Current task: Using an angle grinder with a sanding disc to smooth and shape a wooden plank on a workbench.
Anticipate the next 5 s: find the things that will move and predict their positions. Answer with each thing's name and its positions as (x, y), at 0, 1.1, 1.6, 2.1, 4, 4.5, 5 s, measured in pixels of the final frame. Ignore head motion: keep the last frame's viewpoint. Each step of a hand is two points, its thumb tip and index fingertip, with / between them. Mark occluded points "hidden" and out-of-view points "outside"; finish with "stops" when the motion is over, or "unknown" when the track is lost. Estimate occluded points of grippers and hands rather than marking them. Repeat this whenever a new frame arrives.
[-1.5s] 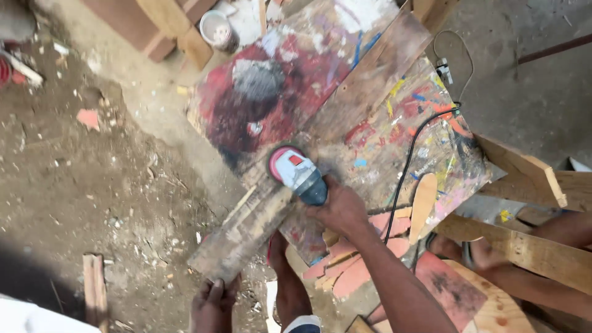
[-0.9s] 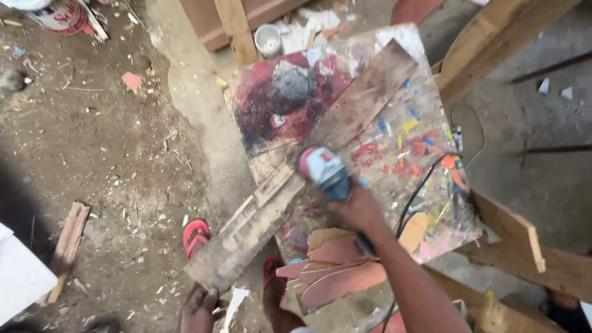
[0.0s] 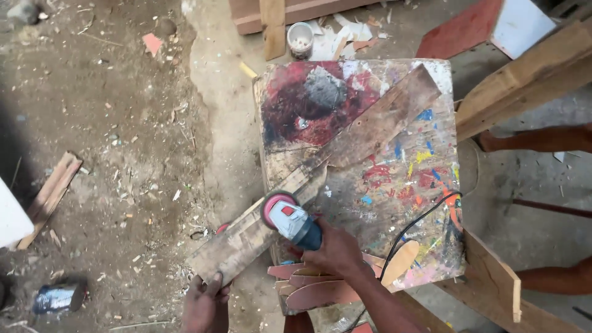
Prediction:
blue and silver angle grinder: (305, 234) (338, 214) (352, 214) (344, 214) (332, 220) stops
left hand: (218, 276)/(218, 274) (238, 294)/(238, 300) (228, 293)/(218, 296) unknown
right hand: (304, 251)/(312, 222) (337, 235)/(342, 203) (341, 235)/(349, 212) (336, 237)/(344, 213) stops

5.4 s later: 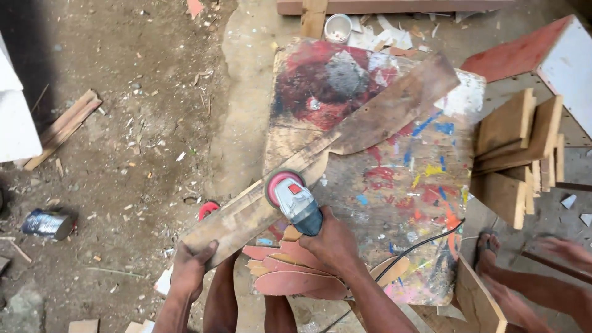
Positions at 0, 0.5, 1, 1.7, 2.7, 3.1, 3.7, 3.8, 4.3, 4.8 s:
blue and silver angle grinder: (307, 220) (340, 195) (323, 210) (326, 210) (330, 212) (323, 216) (351, 198) (361, 192) (389, 164) (340, 200)
long wooden plank with curved edge: (322, 148) (327, 148) (326, 150) (338, 133) (357, 112) stops
left hand: (216, 243)/(203, 236) (217, 246)/(204, 239) (219, 244)/(206, 240) (216, 226)/(217, 221) (230, 196)/(230, 189) (231, 195)/(230, 189) (229, 196)/(229, 190) (229, 196)/(229, 190) (226, 198)/(227, 190) (227, 194)/(226, 191)
right hand: (304, 240)/(317, 219) (329, 214)/(344, 195) (314, 229)/(329, 204) (311, 231)/(329, 208) (315, 233)/(333, 212) (312, 237)/(328, 214) (334, 216)/(353, 198) (346, 208)/(362, 190) (374, 177)/(389, 164) (332, 212)/(352, 193)

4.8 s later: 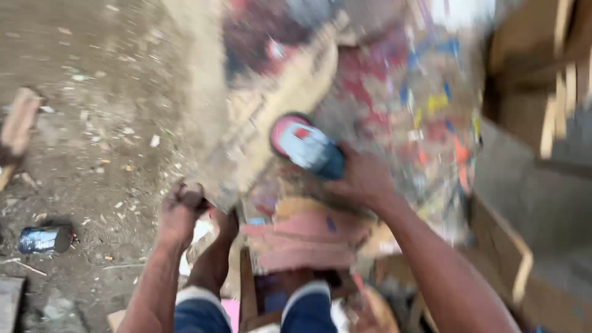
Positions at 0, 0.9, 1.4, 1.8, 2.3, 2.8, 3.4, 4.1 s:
blue and silver angle grinder: (324, 162) (340, 132) (312, 179) (286, 210) (293, 186) (336, 148) (289, 183) (298, 152)
long wooden plank with curved edge: (328, 42) (318, 37) (295, 73) (291, 99) (290, 100) (298, 85) (279, 107) (278, 109)
left hand: (197, 180)/(196, 177) (198, 186)/(198, 185) (187, 184)/(197, 198) (187, 190)/(197, 198) (187, 184)/(196, 186) (196, 179)/(206, 177) (215, 200)/(212, 176) (212, 194)/(211, 178)
right hand: (315, 180)/(337, 151) (332, 159)/(342, 128) (309, 203)/(320, 177) (292, 233)/(290, 199) (290, 211)/(297, 179) (328, 168)/(336, 149) (284, 207)/(292, 179) (293, 173)/(301, 154)

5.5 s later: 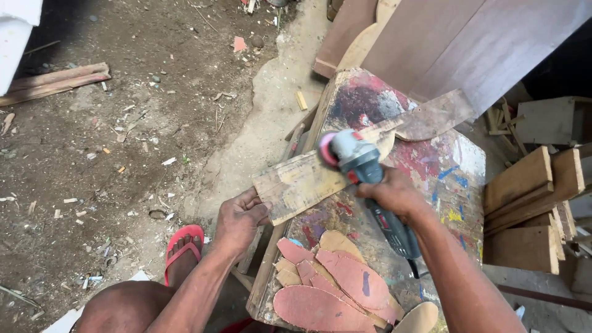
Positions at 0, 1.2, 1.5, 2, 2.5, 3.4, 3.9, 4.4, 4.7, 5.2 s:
blue and silver angle grinder: (370, 181) (382, 183) (384, 175) (376, 181) (388, 171) (365, 174) (312, 194) (368, 175) (399, 164) (389, 179)
long wooden plank with curved edge: (384, 131) (368, 133) (342, 145) (325, 154) (325, 152) (317, 158) (319, 153) (300, 164) stops
left hand: (268, 206)/(264, 185) (239, 217)/(229, 197) (204, 235)/(206, 214) (177, 265)/(183, 262) (166, 275)/(169, 255) (162, 278)/(167, 252) (160, 278)/(163, 254) (120, 303)/(114, 277) (115, 297)/(115, 265) (156, 216)/(124, 242)
right hand: (354, 195)/(362, 185) (370, 196)/(374, 183) (373, 191)/(377, 182) (365, 197)/(369, 184) (376, 180)/(383, 175) (351, 187)/(366, 161) (307, 221)/(311, 196) (354, 189)/(361, 175) (386, 172)/(397, 171) (376, 188)/(383, 180)

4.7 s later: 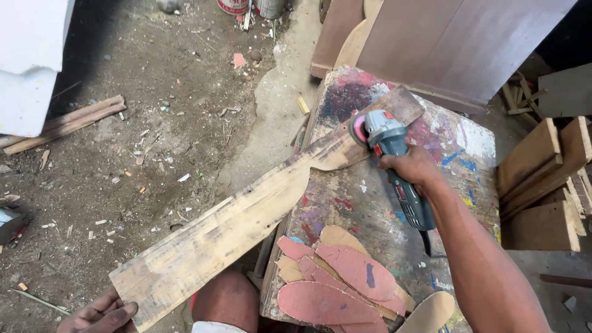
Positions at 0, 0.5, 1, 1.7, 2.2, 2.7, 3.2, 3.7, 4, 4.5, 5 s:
blue and silver angle grinder: (394, 157) (384, 172) (347, 206) (407, 178) (399, 169) (395, 162) (392, 162) (376, 181) (356, 188) (355, 181) (405, 150)
long wooden plank with curved edge: (298, 167) (298, 165) (304, 198) (302, 185) (302, 183) (302, 185) (302, 184) (300, 190) (301, 189) (291, 191) (278, 194)
left hand: (134, 305)/(133, 276) (164, 229)/(139, 255) (249, 225)/(217, 237) (241, 230)/(209, 241) (241, 231)/(210, 240) (242, 231)/(209, 240) (241, 231)/(210, 241) (242, 230)/(209, 243) (242, 226)/(213, 245) (226, 236)/(193, 254) (210, 245)/(175, 262)
right hand: (381, 166)/(394, 164) (371, 183)/(379, 175) (340, 224)/(344, 200) (392, 186)/(401, 182) (385, 180)/(390, 171) (381, 171)/(390, 165) (380, 173)/(388, 167) (364, 191)/(374, 185) (345, 208)/(353, 191) (344, 200)/(352, 184) (392, 161)/(403, 158)

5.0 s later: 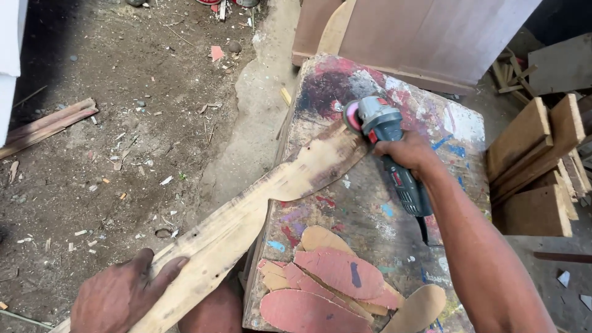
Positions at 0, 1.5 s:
blue and silver angle grinder: (389, 142) (369, 137)
right hand: (376, 155)/(388, 150) (356, 154)/(367, 142)

